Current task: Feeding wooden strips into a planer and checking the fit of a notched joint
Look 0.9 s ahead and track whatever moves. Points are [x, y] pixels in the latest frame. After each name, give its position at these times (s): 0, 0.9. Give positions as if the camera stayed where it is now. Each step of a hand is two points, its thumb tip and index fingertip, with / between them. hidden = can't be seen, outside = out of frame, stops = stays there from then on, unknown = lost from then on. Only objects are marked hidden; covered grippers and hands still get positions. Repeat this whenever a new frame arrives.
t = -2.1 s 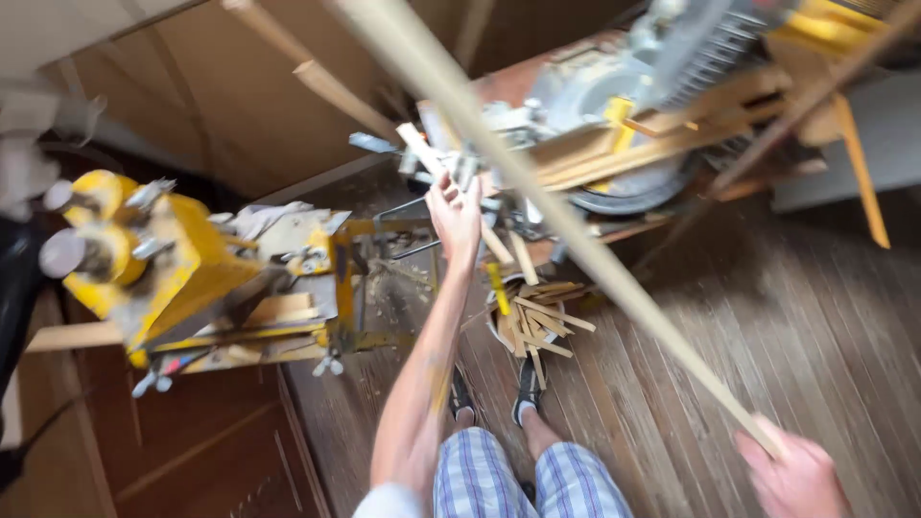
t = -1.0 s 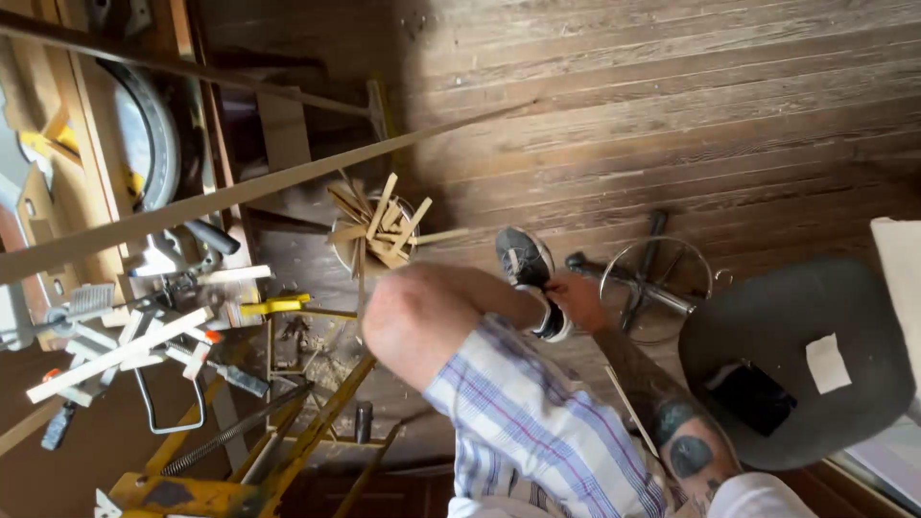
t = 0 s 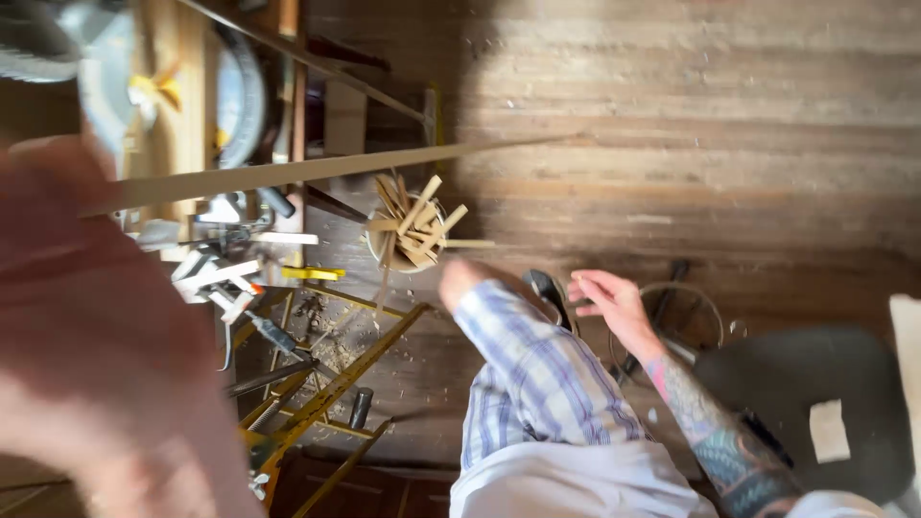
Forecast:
right hand: [582, 285]/[572, 277] [487, 180]/[468, 137]

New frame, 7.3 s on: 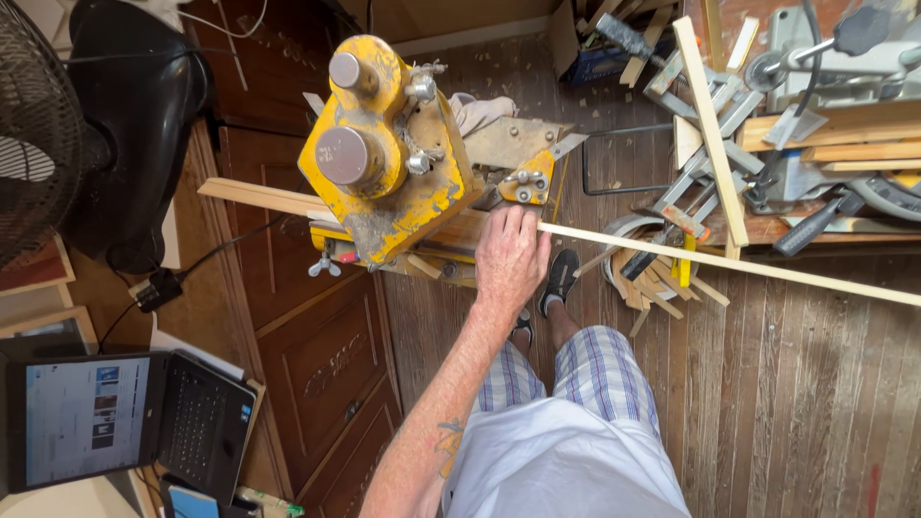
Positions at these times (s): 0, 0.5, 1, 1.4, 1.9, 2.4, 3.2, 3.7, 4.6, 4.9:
long thin wooden strip: [734, 265] [744, 263] [725, 257] [710, 253] [660, 247] [669, 247] [664, 243] [666, 247] [649, 247] [644, 246]
left hand: [546, 235]/[531, 223] [548, 236]/[534, 229] [537, 240]/[528, 233] [539, 249]/[524, 223] [538, 253]/[503, 217] [542, 264]/[506, 222] [536, 266]/[502, 218] stops

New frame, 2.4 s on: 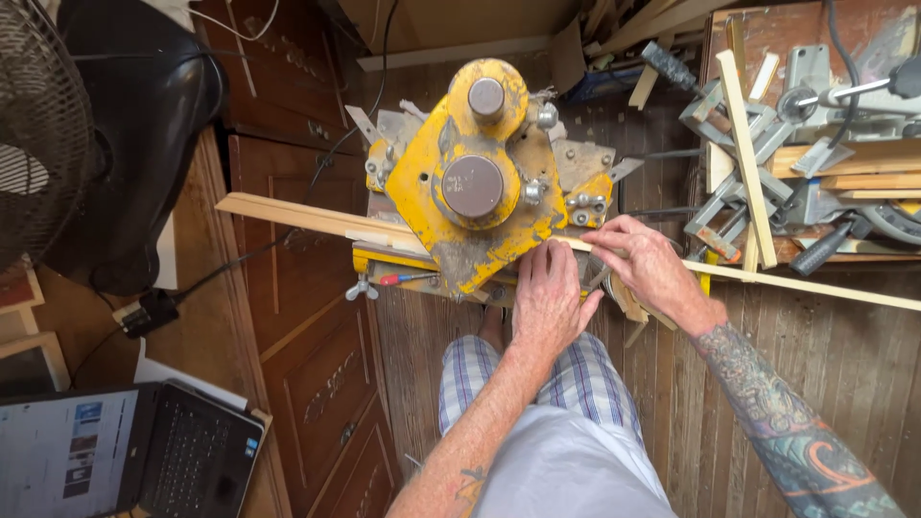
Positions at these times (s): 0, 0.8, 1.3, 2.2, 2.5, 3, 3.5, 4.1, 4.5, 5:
long thin wooden strip: [744, 275] [736, 270] [736, 273] [720, 274] [715, 273] [736, 272] [742, 272] [760, 276] stops
right hand: [594, 245]/[578, 232] [579, 254]/[561, 236] [575, 253]/[559, 235] [569, 253]/[551, 236] [568, 252]/[551, 234] [575, 248]/[564, 233] [575, 246]/[569, 236] [594, 235]/[590, 235] [584, 233]/[578, 236] [603, 238]/[605, 234]

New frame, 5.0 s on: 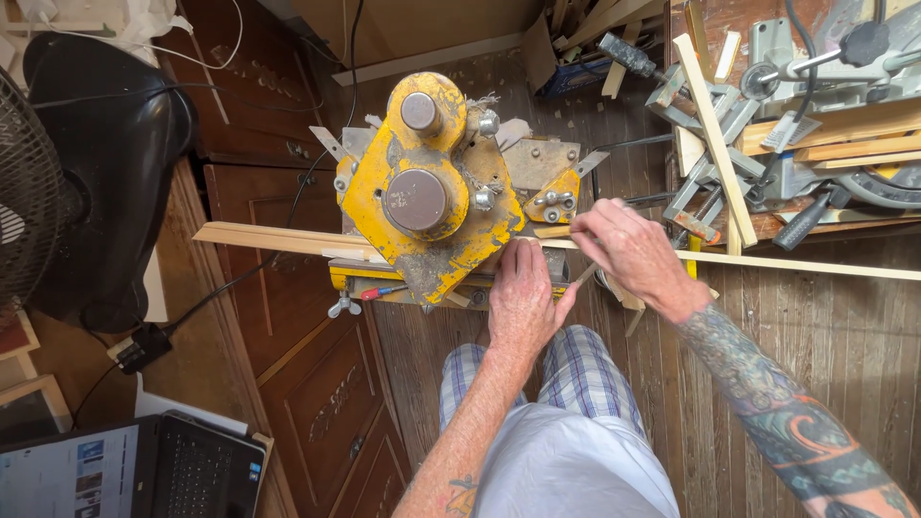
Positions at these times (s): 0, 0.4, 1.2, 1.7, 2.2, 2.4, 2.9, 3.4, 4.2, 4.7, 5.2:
long thin wooden strip: [730, 259] [732, 259] [725, 258] [727, 255] [727, 259] [721, 257] [701, 257] [704, 258] [709, 259] [722, 261] [722, 260]
short wooden piece: [554, 232] [574, 235] [565, 235] [560, 233] hidden hidden hidden hidden hidden hidden hidden
right hand: [575, 234]/[577, 230] [592, 229]/[584, 225] [580, 229]/[574, 231] [585, 235]/[570, 233] [576, 248]/[558, 234] [558, 251]/[541, 236] [543, 251]/[521, 237] [544, 248]/[521, 242] [552, 244]/[524, 230] [590, 171]/[570, 165] [588, 171]/[566, 167]

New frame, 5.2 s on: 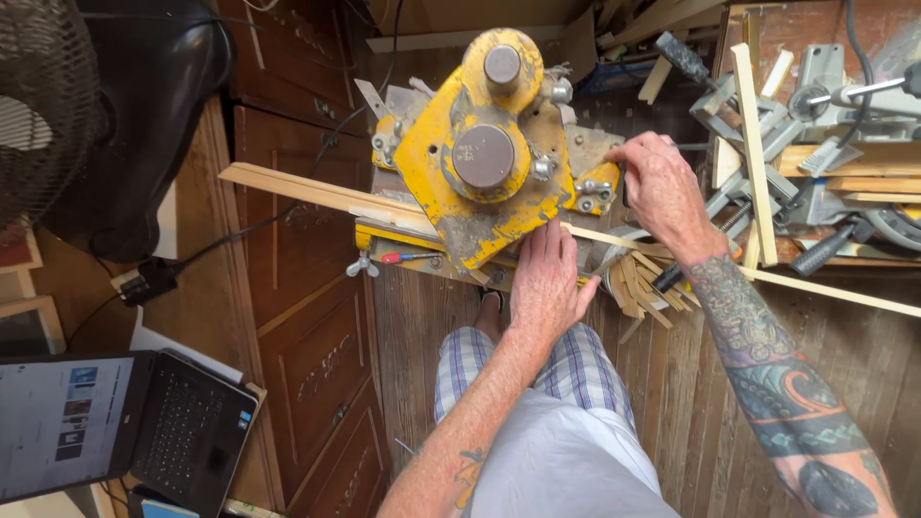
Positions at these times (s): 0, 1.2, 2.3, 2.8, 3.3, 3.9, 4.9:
long thin wooden strip: [751, 273] [774, 279] [753, 281] [758, 278] [756, 278] [753, 272] [765, 281]
right hand: [628, 168]/[607, 161] [641, 156]/[639, 138] [573, 235]/[556, 224] [573, 233]/[561, 227] [573, 235]/[560, 228] [581, 237]/[566, 232] [633, 159]/[639, 149]

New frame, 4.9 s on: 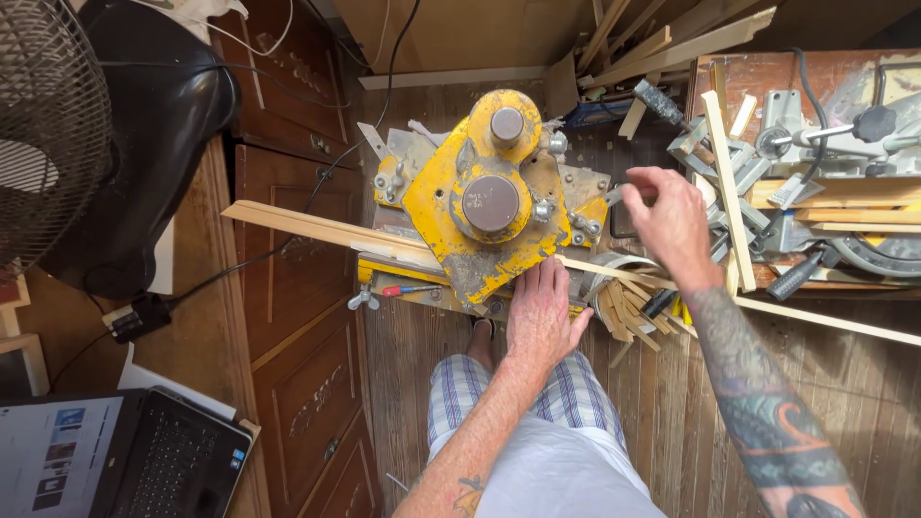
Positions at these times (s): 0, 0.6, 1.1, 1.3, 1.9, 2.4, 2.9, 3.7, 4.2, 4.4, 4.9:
long thin wooden strip: [744, 302] [747, 299] [756, 302] [756, 301] [752, 302] [749, 299] [756, 305] [752, 302] [764, 314] [767, 318] [753, 320]
left hand: [590, 309]/[556, 263] [593, 308]/[559, 265] [592, 309]/[558, 262] [592, 308]/[558, 262] [591, 310]/[559, 263] [589, 311]/[557, 263] [589, 309]/[556, 264] [589, 310]/[555, 264] [569, 305]/[555, 268] [562, 306]/[556, 269] [557, 320]/[553, 265]
right hand: [618, 190]/[622, 180] [612, 192]/[620, 182] [582, 224]/[570, 214] [593, 215]/[584, 199] [623, 189]/[615, 179] [571, 218]/[599, 230] [566, 221]/[608, 187] [569, 213]/[608, 203] [563, 276]/[549, 257] [560, 277]/[549, 255] [537, 302]/[547, 254]

